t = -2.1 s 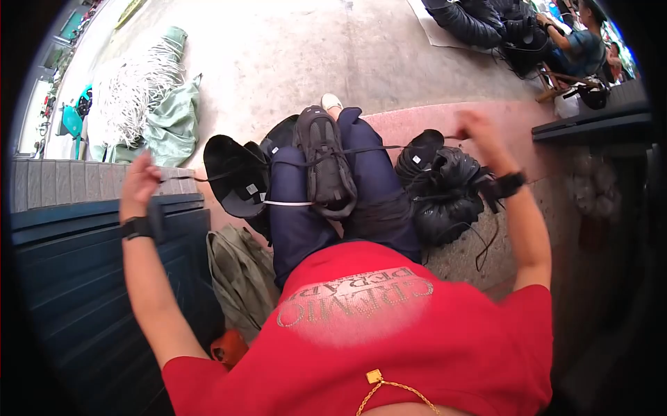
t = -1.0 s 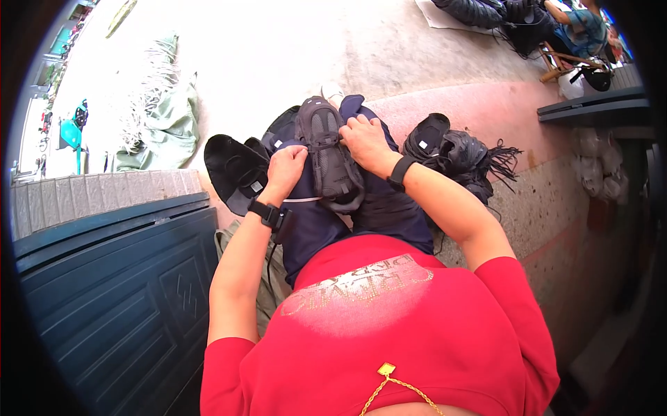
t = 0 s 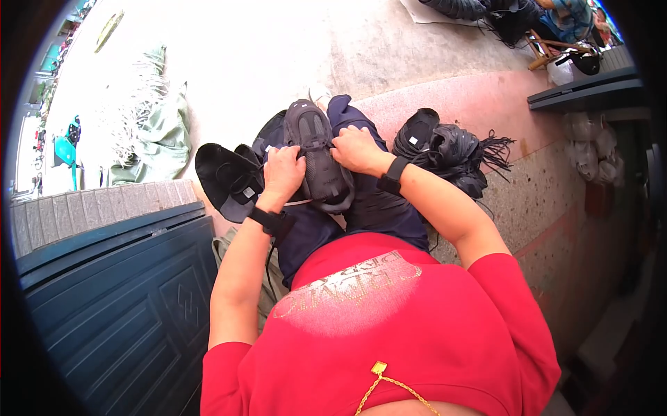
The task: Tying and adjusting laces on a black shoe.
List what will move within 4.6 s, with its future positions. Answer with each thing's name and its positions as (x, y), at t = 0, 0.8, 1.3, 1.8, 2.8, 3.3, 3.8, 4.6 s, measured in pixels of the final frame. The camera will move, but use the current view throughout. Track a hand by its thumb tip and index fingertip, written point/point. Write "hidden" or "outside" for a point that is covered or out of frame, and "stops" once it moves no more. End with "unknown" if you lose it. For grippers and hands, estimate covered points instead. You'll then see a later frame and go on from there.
black shoelace: (316, 147) (313, 133) (332, 138) (344, 144) (302, 148) (308, 150) (324, 153) (315, 148)
left hand: (305, 158)/(298, 151) (322, 114)/(313, 102) (325, 119)/(321, 110) (314, 144)/(303, 139) (290, 145)/(288, 155) (315, 136)/(316, 127) (87, 183)/(87, 193) (295, 162)/(298, 169)
right hand: (335, 153)/(342, 149) (333, 155)/(331, 153) (391, 98)/(383, 99) (611, 75)/(608, 68) (316, 163)/(324, 165) unknown

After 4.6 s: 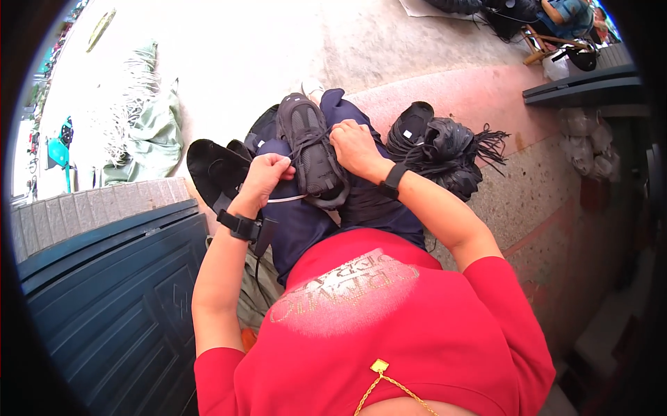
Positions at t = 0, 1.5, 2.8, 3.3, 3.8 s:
black shoelace: (310, 141) (309, 138) (326, 141) (343, 126) (323, 145)
left hand: (289, 155)/(292, 163) (291, 149)/(288, 151) (319, 134)/(316, 135) (340, 120)/(337, 117) (296, 145)/(296, 138)
right hand: (337, 142)/(335, 140) (330, 143)/(335, 139) (334, 153)/(330, 146) (390, 84)/(386, 89) (529, 70)/(522, 68)

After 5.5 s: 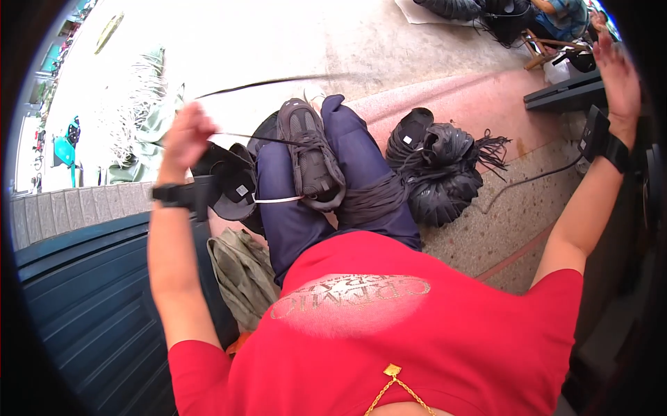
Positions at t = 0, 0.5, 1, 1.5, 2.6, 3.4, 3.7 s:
black shoelace: (302, 142) (309, 147) (304, 147) (307, 147) (319, 150) (331, 146) (309, 147)
left hand: (195, 104)/(196, 113) (139, 151)/(140, 154) (287, 161)/(292, 162) (287, 158)/(284, 161) (313, 150)/(309, 145) (305, 142)/(303, 141) (294, 152)/(290, 150)

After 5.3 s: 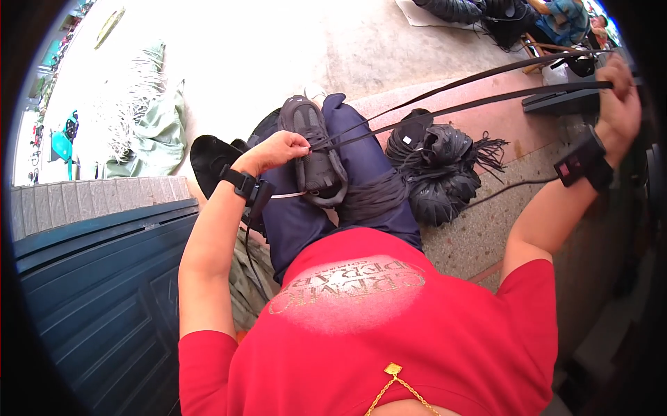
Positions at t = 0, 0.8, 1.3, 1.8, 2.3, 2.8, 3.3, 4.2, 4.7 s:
black shoelace: (329, 141) (309, 148) (313, 147) (316, 146) (316, 147) (313, 149) (320, 144) (307, 147) (303, 146)
left hand: (306, 151)/(309, 152) (66, 165)/(74, 158) (301, 155)/(296, 156) (311, 158)/(305, 159) (304, 159)/(305, 153) (308, 156)/(305, 146) (318, 165)/(309, 147) (310, 169)/(306, 173) (303, 170)/(304, 162)
right hand: (614, 63)/(621, 80) (342, 169)/(345, 168) (330, 188)/(332, 185) (327, 190)/(330, 188) (330, 190)/(332, 187) (323, 157)/(320, 146) (336, 140)/(332, 136) (329, 156)/(328, 154) (316, 166)/(313, 159)

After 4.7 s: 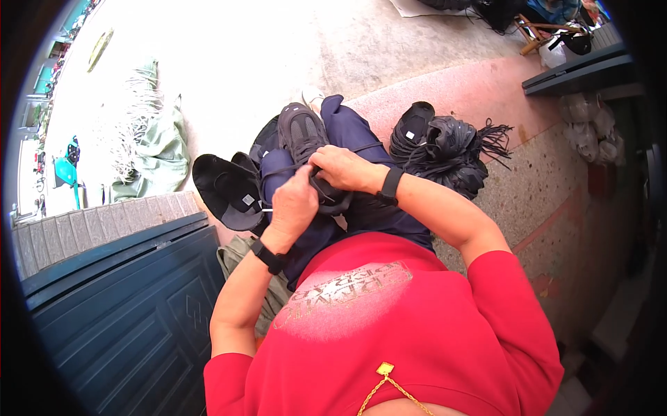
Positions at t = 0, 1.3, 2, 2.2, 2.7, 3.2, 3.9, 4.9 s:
black shoelace: (306, 154) (313, 164) (303, 160) (300, 160) (324, 155) (327, 148) (312, 154) (314, 153)
left hand: (308, 179)/(309, 170) (95, 231)/(97, 243) (250, 170)/(250, 166) (264, 167)/(264, 163) (319, 163)/(318, 158) (321, 153)/(322, 149) (295, 172)/(291, 171) (132, 176)/(132, 169)
right hand: (321, 173)/(317, 167) (541, 151)/(542, 154) (325, 158)/(315, 153) (322, 160)/(311, 155) (335, 156)/(334, 146) (332, 139)/(330, 133) (321, 152)/(318, 144) (342, 155)/(343, 156)

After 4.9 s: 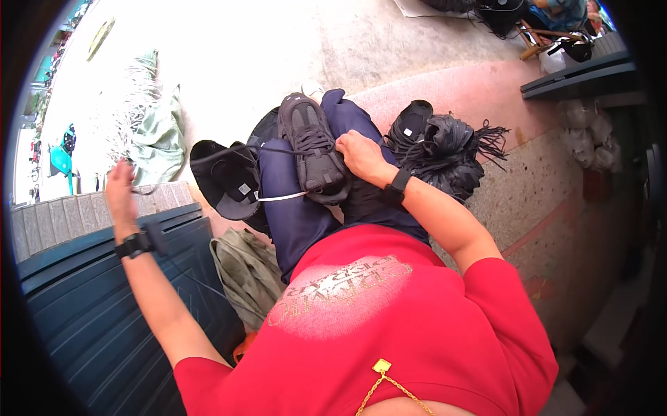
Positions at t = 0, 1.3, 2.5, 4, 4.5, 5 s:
black shoelace: (312, 145) (311, 144) (323, 143) (307, 148) (308, 152) (340, 123)
left hand: (126, 163)/(126, 157) (304, 170)/(295, 166) (324, 141)/(325, 128) (282, 146)/(285, 144) (279, 147)/(284, 140) (331, 152)/(335, 137)
right hand: (340, 147)/(341, 148) (335, 160)/(344, 152) (333, 163)/(328, 155) (311, 164)/(312, 161) (324, 137)/(337, 144) unknown

